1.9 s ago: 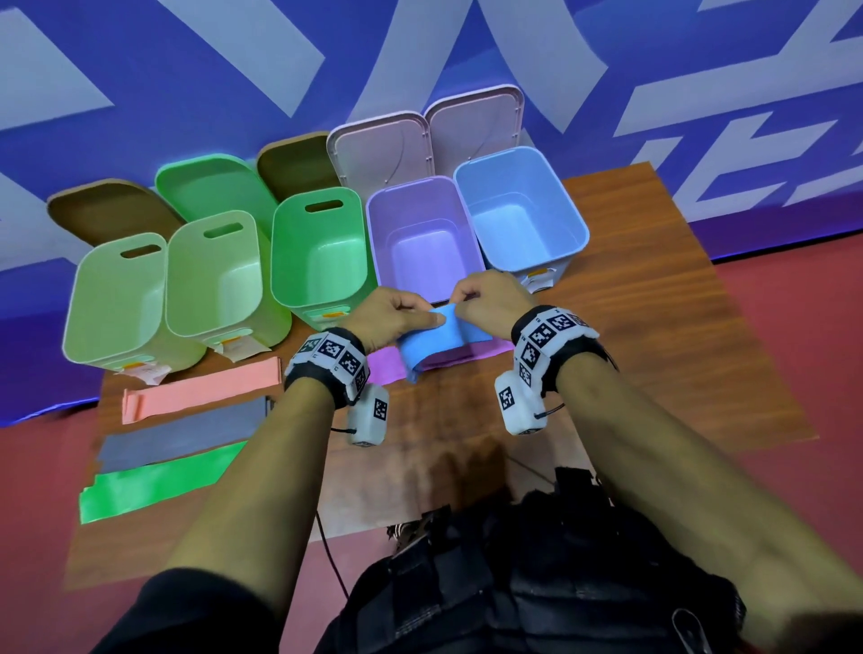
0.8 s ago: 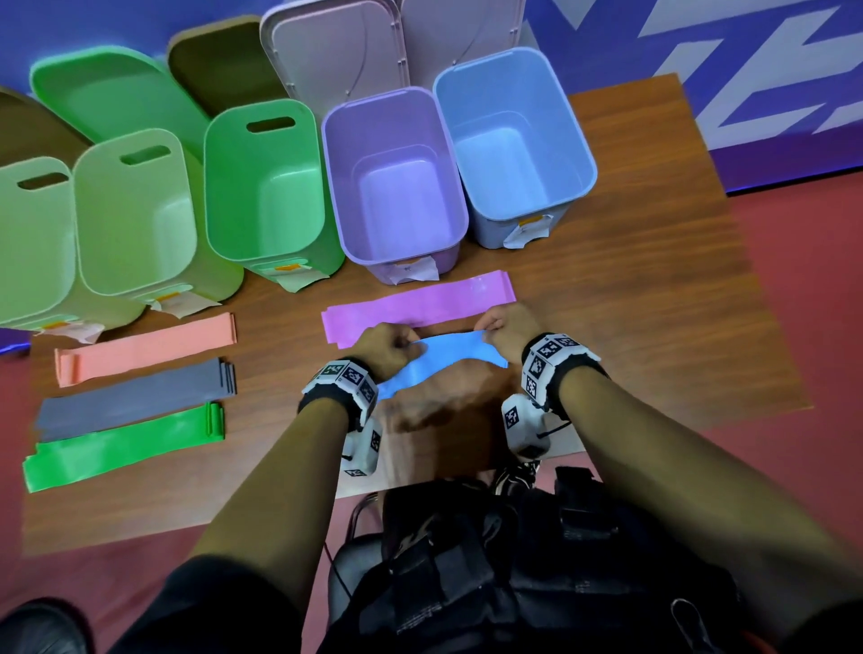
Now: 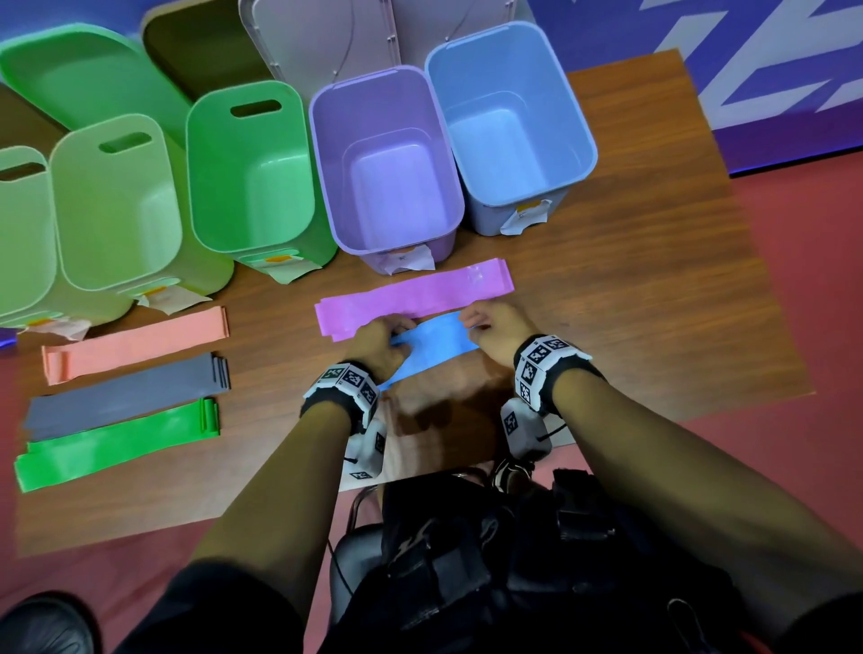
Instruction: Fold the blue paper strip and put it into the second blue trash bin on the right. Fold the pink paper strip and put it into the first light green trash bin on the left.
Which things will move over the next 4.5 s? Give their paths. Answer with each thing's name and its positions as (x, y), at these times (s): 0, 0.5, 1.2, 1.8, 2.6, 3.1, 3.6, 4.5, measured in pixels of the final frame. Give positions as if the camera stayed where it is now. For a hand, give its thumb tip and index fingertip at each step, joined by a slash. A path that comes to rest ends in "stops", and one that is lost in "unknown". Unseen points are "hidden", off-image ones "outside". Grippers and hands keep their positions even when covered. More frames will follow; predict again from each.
blue paper strip: (436, 342) (420, 351) (407, 348) (400, 347) (417, 343) stops
left hand: (405, 346)/(414, 330) (366, 372)/(364, 349) (364, 354)/(352, 349) (352, 358)/(335, 352) (298, 361)/(289, 356) (232, 353)/(229, 350) (193, 367)/(191, 363) (34, 379)/(44, 367)
right hand: (482, 329)/(463, 326) (431, 345)/(407, 339) (404, 334)/(392, 341) (401, 331)/(391, 337) (343, 340)/(337, 346) (273, 339)/(254, 345) (233, 340)/(231, 352) (69, 364)/(65, 375)

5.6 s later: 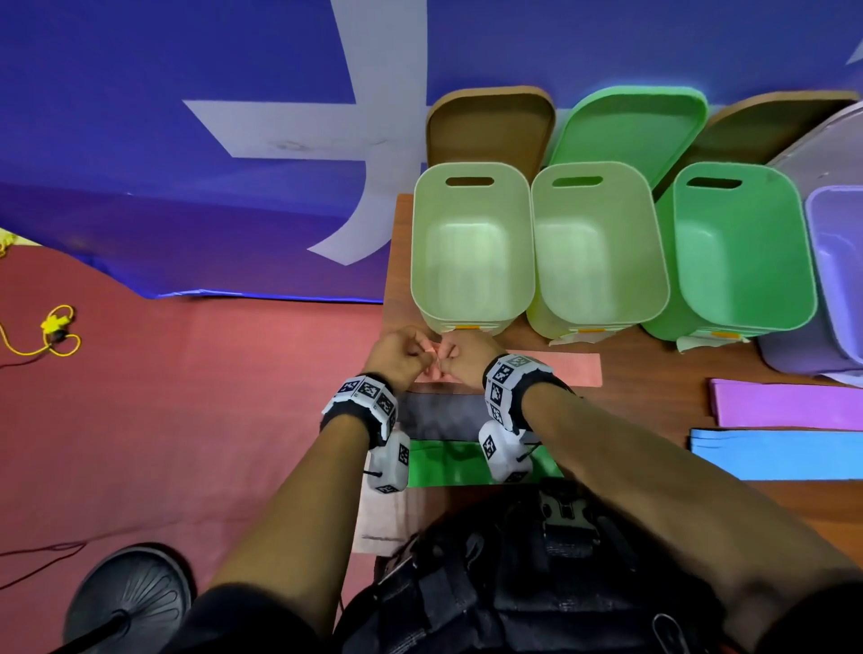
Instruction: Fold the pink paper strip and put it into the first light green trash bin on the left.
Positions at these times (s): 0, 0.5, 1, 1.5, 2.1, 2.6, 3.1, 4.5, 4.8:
pink paper strip: (502, 367) (491, 368) (584, 309) (603, 300) (598, 292) (597, 295) (601, 287) (600, 284) (607, 278)
left hand: (427, 359)/(429, 355) (487, 334)/(485, 335) (588, 262)/(585, 269) (618, 235)/(631, 228) (629, 234)/(635, 221) (614, 222)/(620, 230) (636, 214)/(622, 232) (631, 234)/(639, 206) (634, 216)/(641, 216)
right hand: (441, 366)/(443, 370) (501, 337)/(497, 344) (618, 268)/(611, 271) (656, 245)/(657, 222) (654, 223)/(648, 228) (644, 226)/(639, 212) (651, 223)/(654, 226) (658, 220)/(648, 223) (656, 227)/(658, 212)

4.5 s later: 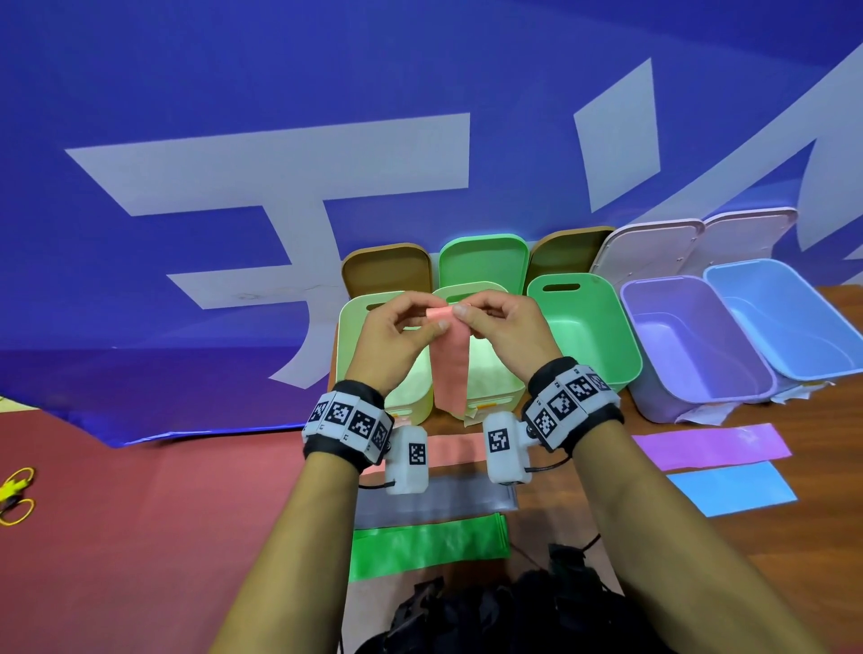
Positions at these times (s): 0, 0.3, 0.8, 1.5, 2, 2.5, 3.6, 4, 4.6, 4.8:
pink paper strip: (450, 359) (452, 353) (448, 347) (443, 347) (443, 345) (444, 341) (446, 336) (447, 335) (448, 328) (448, 327)
right hand: (459, 311)/(456, 313) (458, 315)/(453, 305) (458, 316)/(457, 299) (456, 314)/(455, 303) (458, 313)/(455, 306) (456, 316)/(455, 301) (458, 314)/(453, 301) (458, 317)/(455, 306) (461, 313)/(459, 298) (462, 314)/(457, 296)

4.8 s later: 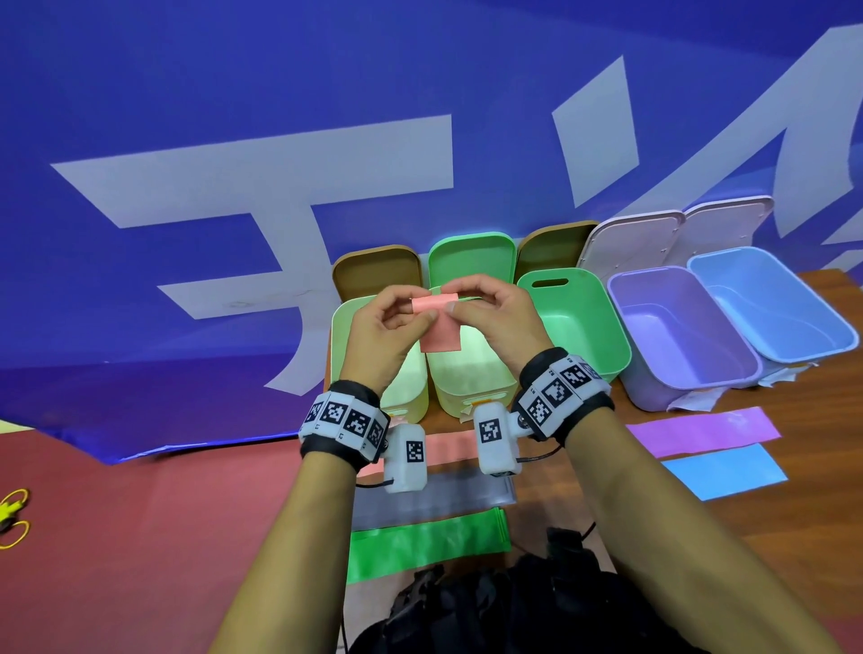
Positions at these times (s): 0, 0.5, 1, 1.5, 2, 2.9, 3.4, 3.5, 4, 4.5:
pink paper strip: (438, 324) (433, 320) (430, 316) (431, 317) (426, 312) (416, 334) (415, 373) (417, 381) (398, 389) (380, 398)
left hand: (431, 317)/(427, 298) (425, 314)/(421, 299) (423, 316)/(418, 299) (431, 323)/(426, 310) (424, 314)/(420, 305) (403, 338)/(406, 324) (402, 371)/(403, 359) (402, 380)/(405, 368) (400, 387)/(405, 374) (369, 411)/(374, 404)
right hand: (452, 310)/(445, 293) (447, 308)/(439, 293) (441, 309)/(436, 294) (443, 317)/(438, 306) (439, 308)/(434, 300) (411, 333)/(419, 321) (409, 369)/(407, 360) (410, 373)/(410, 366) (421, 374)/(412, 371) (389, 403)/(382, 406)

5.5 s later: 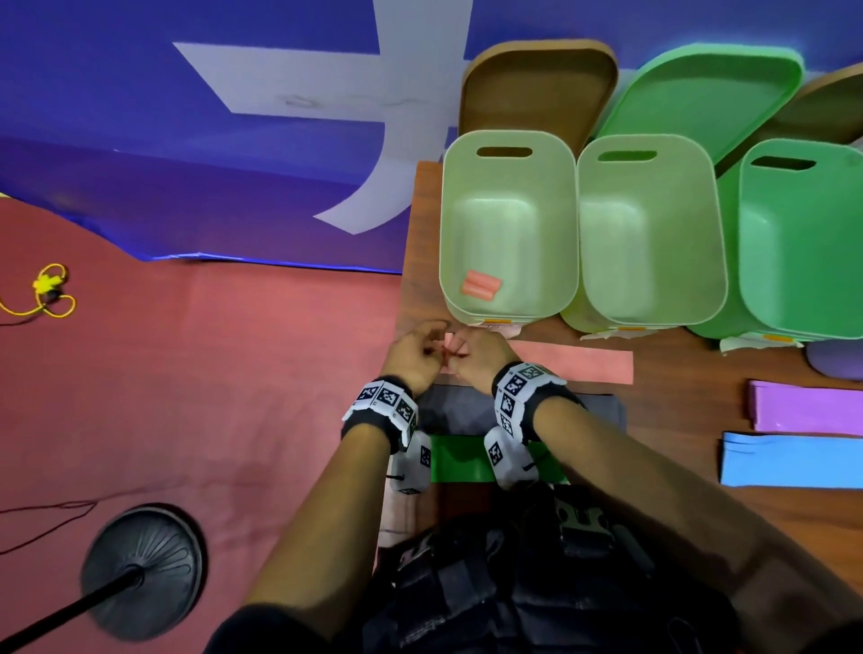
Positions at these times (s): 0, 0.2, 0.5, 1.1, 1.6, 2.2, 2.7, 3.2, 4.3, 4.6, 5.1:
pink paper strip: (542, 361) (541, 361) (540, 361) (515, 369) (647, 318) (709, 286) (700, 287) (691, 295) (717, 294) (721, 288) (717, 286)
left hand: (435, 354)/(448, 327) (433, 351)/(450, 332) (444, 356)/(448, 349) (497, 356)/(508, 354) (653, 284)/(666, 289) (790, 204)/(823, 185) (797, 223)/(801, 205) (782, 229)/(797, 216) (794, 204)/(802, 224) (799, 194)/(804, 236) (787, 220)/(784, 208)
right hand: (452, 358)/(450, 355) (451, 357)/(447, 350) (452, 368)/(450, 361) (532, 364)/(524, 368) (699, 286)/(699, 274) (850, 216)/outside (832, 228)/(853, 204) (805, 243)/(830, 217) (839, 200)/(806, 221) (816, 218)/(825, 211) (820, 207)/(821, 208)

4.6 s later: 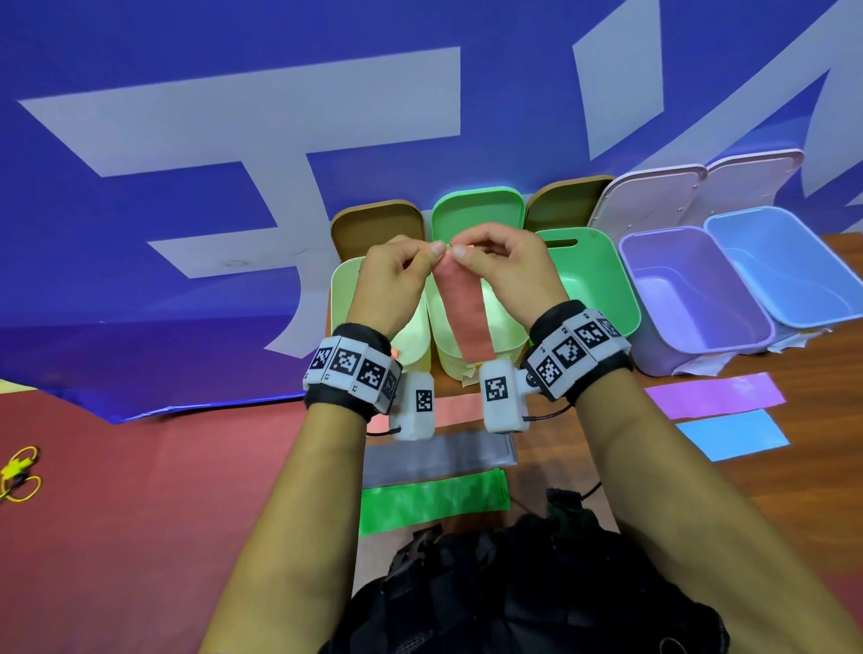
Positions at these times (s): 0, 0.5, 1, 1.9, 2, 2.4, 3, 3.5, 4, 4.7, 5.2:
pink paper strip: (465, 305) (467, 305) (461, 303) (461, 301) (461, 301) (457, 300) (454, 301) (445, 295) (448, 294) (441, 292) (436, 287)
left hand: (439, 243)/(450, 261) (445, 256)/(445, 252) (433, 247)/(447, 248) (445, 257)/(445, 239) (444, 259)/(448, 244) (439, 248)/(448, 246) (442, 257)/(448, 247) (444, 263)/(448, 242) (442, 254)/(446, 247) (441, 251)/(446, 253) (439, 250)/(442, 244)

